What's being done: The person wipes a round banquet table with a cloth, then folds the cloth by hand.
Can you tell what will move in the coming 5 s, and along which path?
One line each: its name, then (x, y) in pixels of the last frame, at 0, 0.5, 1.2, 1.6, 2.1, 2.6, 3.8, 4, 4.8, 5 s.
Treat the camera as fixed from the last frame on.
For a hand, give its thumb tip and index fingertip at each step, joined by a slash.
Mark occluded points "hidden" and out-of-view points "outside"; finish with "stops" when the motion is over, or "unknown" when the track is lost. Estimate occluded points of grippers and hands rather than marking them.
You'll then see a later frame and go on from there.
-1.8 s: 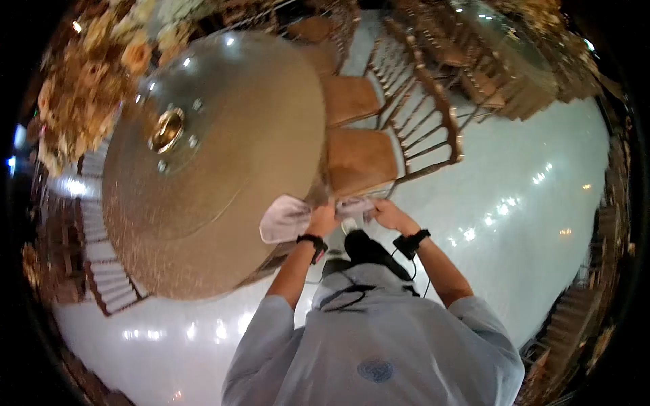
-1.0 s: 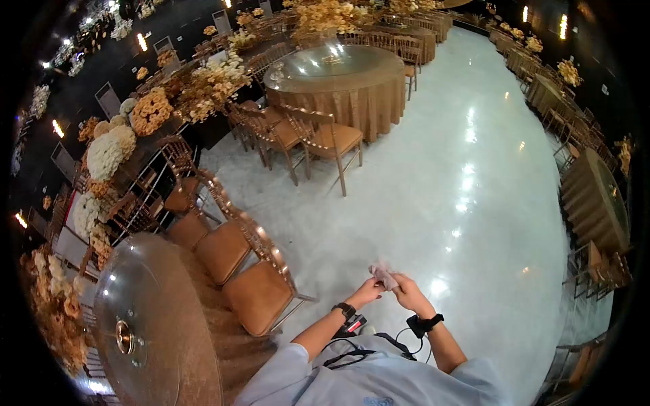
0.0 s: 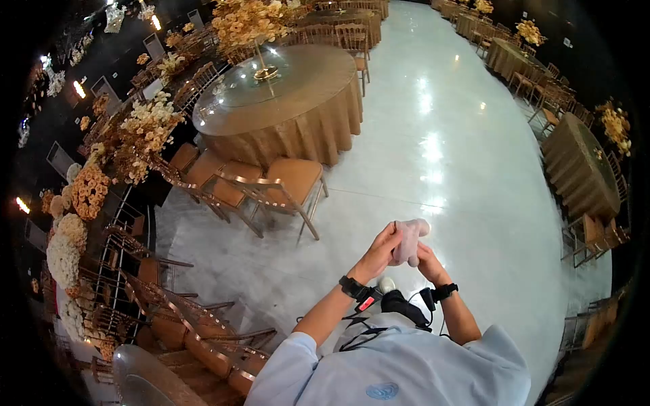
pale pink cleaning cloth: (408, 241) (372, 167) (413, 141) (416, 96) (411, 80) (408, 55) (412, 35) (407, 31) (402, 23) (402, 22)
left hand: (400, 229)/(410, 229) (365, 151)/(366, 146) (399, 128)/(399, 131) (409, 91)/(411, 93) (400, 73)/(399, 76) (399, 53)/(399, 53) (406, 32)/(405, 33) (406, 26)/(407, 28) (397, 31)/(397, 33) (394, 29)/(393, 32)
right hand: (413, 248)/(403, 242) (388, 159)/(375, 161) (423, 136)/(422, 137) (428, 96)/(426, 99) (422, 74)/(423, 77) (419, 55)/(418, 53) (422, 35)/(421, 35) (413, 33)/(411, 31) (402, 14)/(402, 17) (405, 14)/(404, 16)

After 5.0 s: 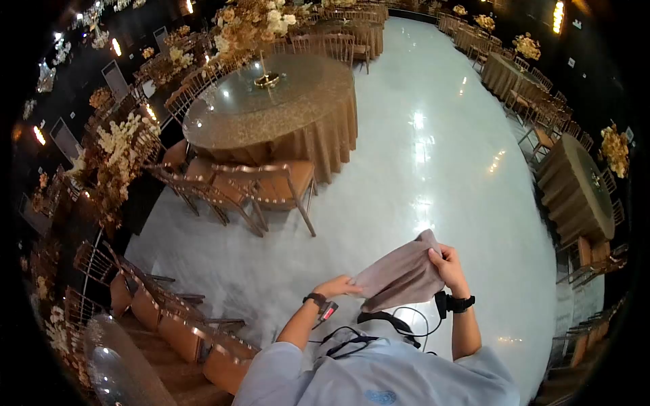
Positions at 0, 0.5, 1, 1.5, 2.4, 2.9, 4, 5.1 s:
pale pink cleaning cloth: (401, 274) (398, 216) (376, 174) (349, 147) (313, 117) (300, 121) (290, 113) (299, 127)
left hand: (361, 290)/(358, 290) (351, 210)/(355, 212) (343, 164)/(340, 167) (318, 145)/(316, 148) (286, 118)/(284, 123) (298, 127)/(287, 125) (288, 119)/(278, 116) (296, 133)/(286, 129)
right hand: (429, 250)/(423, 252) (434, 201)/(428, 203) (404, 165)/(403, 170) (373, 132)/(372, 136) (333, 106)/(332, 109) (315, 118)/(310, 110) (301, 112)/(298, 106) (313, 131)/(311, 122)

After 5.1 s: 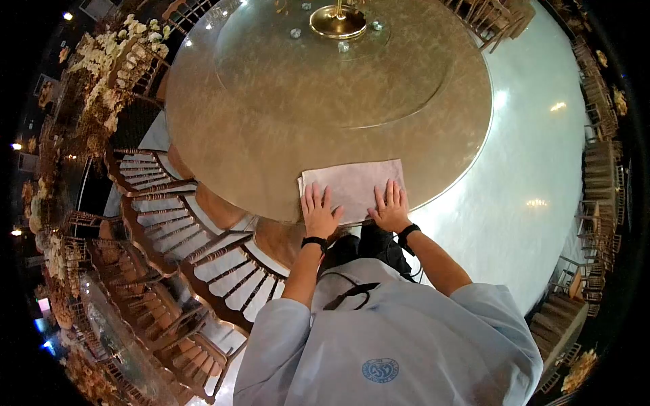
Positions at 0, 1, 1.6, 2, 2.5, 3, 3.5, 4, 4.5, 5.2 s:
pale pink cleaning cloth: (352, 191) (349, 179) (350, 145) (350, 131) (352, 138) (366, 163) (375, 186) (381, 192) (382, 187) (380, 153)
left hand: (340, 208)/(328, 188) (339, 192)/(326, 171) (337, 155)/(325, 137) (336, 140)/(323, 124) (341, 152)/(325, 134) (354, 178)/(341, 159) (365, 203)/(352, 181) (374, 217)/(364, 194) (375, 209)/(366, 187) (372, 169)/(362, 150)
right hand: (371, 210)/(377, 187) (368, 195)/(374, 171) (367, 158)/(372, 137) (366, 141)/(370, 123) (373, 153)/(376, 134) (387, 178)/(390, 159) (396, 200)/(401, 181) (401, 209)/(408, 187) (402, 204)/(408, 180) (400, 166)/(404, 144)

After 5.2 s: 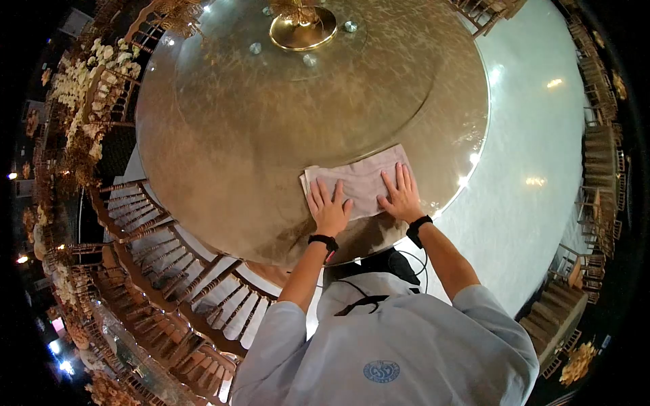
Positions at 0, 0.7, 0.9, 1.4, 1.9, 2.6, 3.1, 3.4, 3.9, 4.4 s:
pale pink cleaning cloth: (359, 184) (351, 153) (349, 151) (352, 158) (364, 185) (383, 210) (385, 204) (384, 197) (384, 175) (377, 144)
left hand: (350, 201)/(339, 181) (344, 168)/(330, 152) (344, 168)/(329, 151) (347, 178)/(332, 162) (360, 209)/(344, 189) unknown
right hand: (381, 197)/(385, 172) (371, 160)/(370, 135) (370, 160)/(369, 134) (376, 169)/(376, 145) (389, 196)/(389, 173) (408, 220)/(409, 199) (408, 215)/(410, 193) unknown

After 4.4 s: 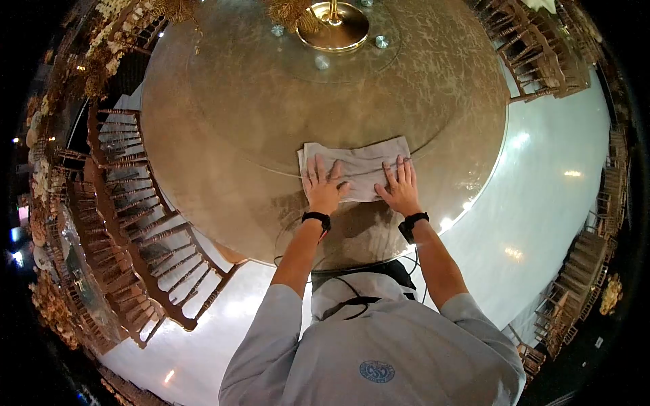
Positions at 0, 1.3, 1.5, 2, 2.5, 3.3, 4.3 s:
pale pink cleaning cloth: (355, 171) (369, 191) (377, 204) (383, 226) (384, 221) (391, 177) (389, 148)
left hand: (347, 184)/(338, 161) (360, 212)/(349, 193) (368, 231)/(358, 212) (376, 253)/(367, 236) (379, 240)/(368, 223) (387, 195)/(374, 175) (386, 171)/(373, 150)
right hand: (379, 185)/(387, 162) (395, 202)/(399, 181) (401, 217)/(405, 196) (406, 237)/(411, 218) (405, 234)/(412, 214) (413, 188)/(419, 165) unknown

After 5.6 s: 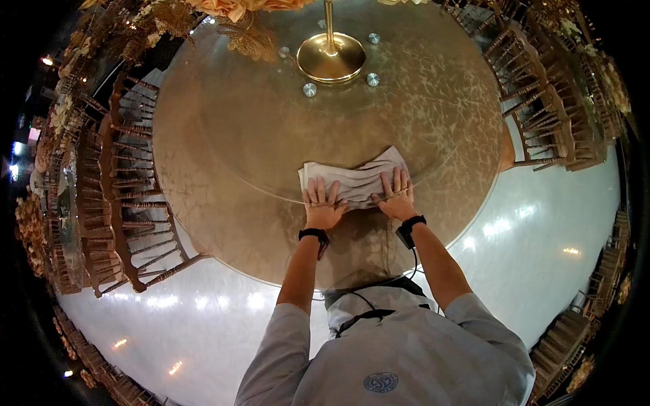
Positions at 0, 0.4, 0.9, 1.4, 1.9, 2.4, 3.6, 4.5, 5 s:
pale pink cleaning cloth: (355, 183) (355, 183) (361, 197) (375, 233) (382, 247) (392, 226) (395, 175) (418, 223) (421, 233)
right hand: (373, 196)/(384, 173) (375, 197)/(383, 172) (383, 216)/(391, 193) (394, 251)/(404, 228) (400, 263)/(409, 244) (409, 243)/(420, 221) (416, 192)/(420, 168) (437, 237)/(442, 217) (439, 246)/(445, 226)

